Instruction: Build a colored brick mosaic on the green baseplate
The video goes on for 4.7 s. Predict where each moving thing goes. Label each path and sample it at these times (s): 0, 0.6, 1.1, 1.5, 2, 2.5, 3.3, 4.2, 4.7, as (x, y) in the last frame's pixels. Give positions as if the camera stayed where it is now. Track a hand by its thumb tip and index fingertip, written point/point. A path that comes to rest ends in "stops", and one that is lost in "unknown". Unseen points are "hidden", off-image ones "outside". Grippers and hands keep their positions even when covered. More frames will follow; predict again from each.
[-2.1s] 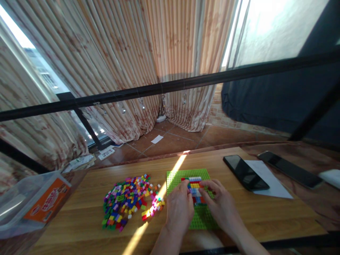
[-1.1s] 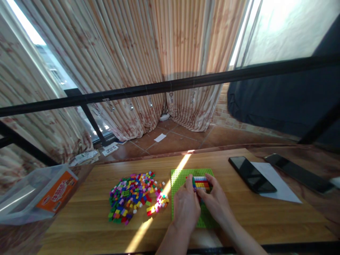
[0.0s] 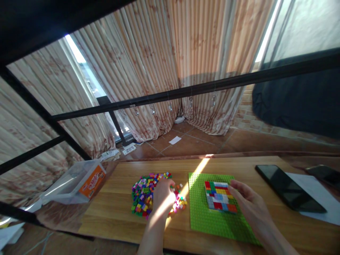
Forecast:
small orange-yellow brick: hidden hidden hidden hidden hidden hidden hidden (180, 195) (242, 195)
left hand: (170, 190)/(175, 186) (176, 196)/(178, 191) (175, 198)/(176, 195) (178, 194)/(177, 193) (179, 188)/(179, 190) (175, 189)/(177, 191) (162, 187)/(166, 189) (161, 188)/(165, 190) (185, 189)/(190, 192)
right hand: (229, 186)/(229, 183) (228, 187)/(228, 184) (228, 188)/(226, 185) (228, 189)/(226, 186) (241, 184)/(238, 183) (234, 186)/(231, 185) (188, 204)/(182, 206) (180, 198)/(176, 196) (242, 198)/(239, 194)

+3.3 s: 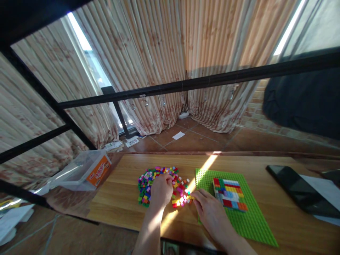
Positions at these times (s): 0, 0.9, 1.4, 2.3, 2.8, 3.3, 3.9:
small orange-yellow brick: hidden (188, 190) (254, 193) (241, 195) (246, 193) (242, 194) (241, 194)
left hand: (169, 180)/(173, 182) (168, 181)/(172, 184) (193, 184)/(198, 187) (230, 205)/(239, 194) (231, 206)/(240, 195) (233, 207)/(243, 195) (234, 205)/(239, 194)
right hand: (196, 198)/(189, 200) (188, 192)/(185, 190) (255, 197)/(250, 192) (244, 196)/(239, 200) (247, 192)/(243, 194) (242, 193)/(241, 194) (242, 193)/(242, 194)

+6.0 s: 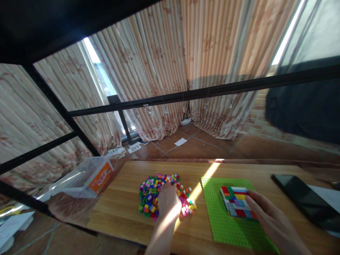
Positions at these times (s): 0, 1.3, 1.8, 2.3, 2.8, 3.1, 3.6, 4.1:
left hand: (175, 196)/(178, 196) (227, 202)/(230, 203) (224, 201)/(226, 204) (229, 204)/(228, 206) (223, 202)/(227, 204) (222, 194)/(221, 197) (226, 196)/(219, 193) (225, 196)/(220, 194)

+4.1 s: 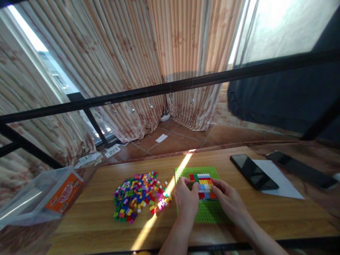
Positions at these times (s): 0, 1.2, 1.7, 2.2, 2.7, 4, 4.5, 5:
small red brick: hidden hidden hidden hidden (178, 185) (193, 185) stops
left hand: (195, 184)/(191, 183) (145, 197)/(151, 194) (161, 192)/(161, 193) (161, 191)/(163, 193) (176, 188)/(177, 189) (191, 188)/(195, 188) (191, 188)/(194, 185) (192, 184)/(190, 180)
right hand: (211, 185)/(208, 181) (203, 189)/(205, 178) (202, 189)/(204, 178) (203, 188)/(205, 177) (205, 187)/(205, 177) (201, 181)/(205, 169) (200, 182)/(203, 169) (199, 182)/(203, 170)

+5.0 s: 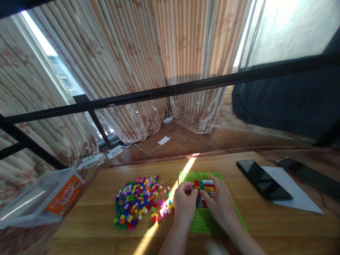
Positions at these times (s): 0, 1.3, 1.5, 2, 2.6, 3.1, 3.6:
small red brick: hidden hidden hidden hidden (171, 197) (184, 196) (184, 199)
left hand: (196, 190)/(194, 186) (149, 213)/(155, 199) (153, 212)/(156, 199) (161, 205)/(159, 197) (167, 202)/(170, 187) (185, 198)/(183, 188) (183, 203)/(181, 195)
right hand: (204, 188)/(208, 175) (209, 186)/(213, 178) (209, 186)/(212, 179) (208, 187)/(211, 180) (198, 192)/(194, 187) (186, 194)/(182, 195) (185, 195)/(184, 204)

